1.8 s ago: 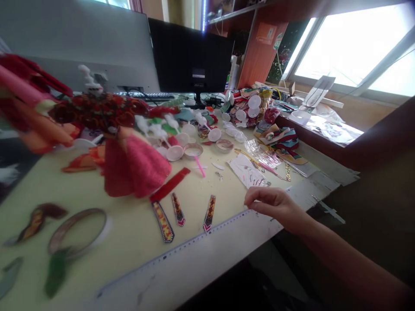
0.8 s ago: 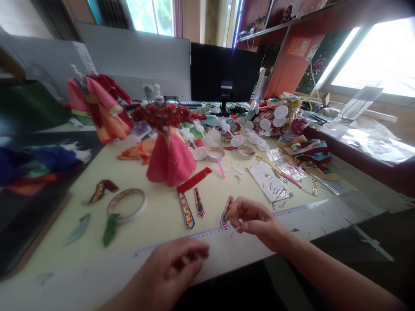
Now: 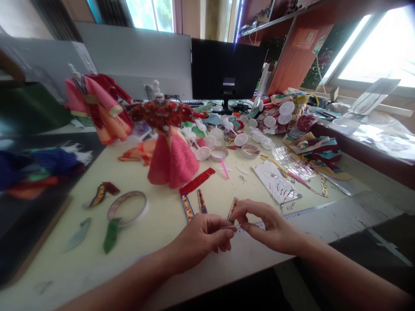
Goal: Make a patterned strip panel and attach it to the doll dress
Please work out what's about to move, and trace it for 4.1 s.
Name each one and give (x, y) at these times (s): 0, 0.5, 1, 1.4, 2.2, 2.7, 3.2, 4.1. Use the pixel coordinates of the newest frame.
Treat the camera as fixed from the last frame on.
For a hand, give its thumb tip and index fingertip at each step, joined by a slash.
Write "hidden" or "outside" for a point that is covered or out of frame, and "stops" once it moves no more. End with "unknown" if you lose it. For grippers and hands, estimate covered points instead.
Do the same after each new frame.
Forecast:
left hand: (237, 232)/(238, 236) (236, 231)/(234, 246) (231, 230)/(233, 245) (230, 229)/(233, 233) (236, 252)/(237, 243) stops
right hand: (243, 224)/(234, 225) (237, 223)/(232, 225) (232, 227)/(228, 230) (237, 222)/(238, 229) (248, 217)/(249, 222) (246, 217)/(245, 224) (247, 217)/(243, 223) (244, 217)/(241, 223)

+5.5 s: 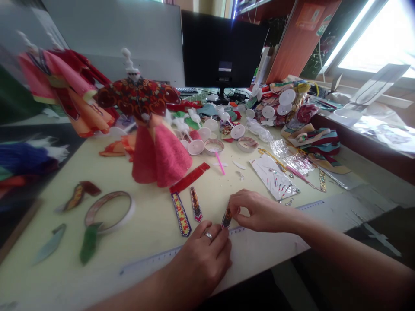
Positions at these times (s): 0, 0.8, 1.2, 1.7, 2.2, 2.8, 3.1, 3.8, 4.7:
left hand: (230, 254)/(232, 246) (234, 262)/(236, 240) (235, 265)/(236, 241) (236, 265)/(236, 241) (235, 265)/(236, 241) (235, 266)/(236, 242) (235, 264)/(236, 241) (235, 266)/(236, 242) (231, 258)/(237, 240)
right hand: (239, 215)/(236, 220) (238, 216)/(236, 221) (234, 211)/(234, 218) (234, 209)/(235, 212) (234, 209)/(235, 212) (234, 208)/(235, 210) (234, 207)/(235, 208) (237, 202)/(235, 202) (246, 194)/(245, 197)

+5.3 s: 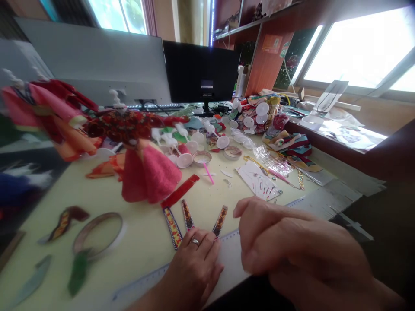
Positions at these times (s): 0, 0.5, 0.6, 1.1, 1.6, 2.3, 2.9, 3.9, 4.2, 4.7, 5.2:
narrow patterned strip: (220, 222) (220, 222) (220, 222) (220, 222) (213, 223) (170, 247) (171, 246) (175, 240) (174, 240) stops
narrow patterned strip: (187, 215) (187, 215) (187, 215) (187, 215) (187, 215) (187, 215) (187, 215) (187, 215) (187, 215) (186, 216) (191, 228)
wide blue-edged patterned strip: (172, 227) (172, 227) (172, 227) (172, 227) (172, 227) (172, 227) (180, 237) (182, 240) (183, 243) (185, 247) (185, 247)
left hand: (220, 261)/(225, 245) (221, 274)/(222, 258) (202, 268)/(206, 249) (188, 279)/(189, 253) (176, 274)/(181, 254) (165, 246)/(163, 228) (155, 243)/(151, 214) (167, 264)/(174, 240) (172, 264)/(175, 240) (171, 266)/(176, 239) (172, 267)/(177, 242)
right hand: (258, 256)/(245, 268) (221, 228)/(216, 230) (219, 227)/(214, 227) (216, 238)/(212, 237) (213, 234)/(212, 239) (179, 267)/(166, 271) (191, 270)/(180, 273) (192, 274)/(179, 273) (192, 278)/(179, 280) (195, 242)/(184, 234) (199, 253)/(191, 255)

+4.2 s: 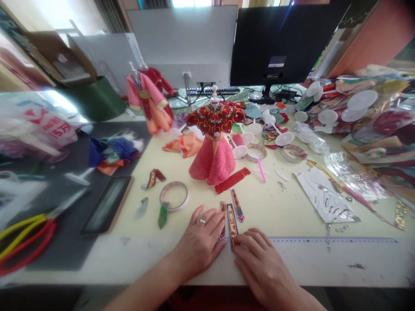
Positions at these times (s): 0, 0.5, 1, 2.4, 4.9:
narrow patterned strip: (237, 206) (236, 204) (240, 216) (241, 222) (239, 225)
red and yellow scissors: (41, 223) (41, 223) (41, 223) (41, 223) (49, 215)
left hand: (225, 239)/(227, 221) (224, 240)/(229, 221) (225, 241)/(229, 224) (225, 242)/(229, 225) (52, 232)/(47, 223)
right hand: (242, 258)/(231, 253) (246, 231)/(237, 220) (249, 242)/(241, 239) (248, 239)/(239, 234) (253, 241)/(246, 232)

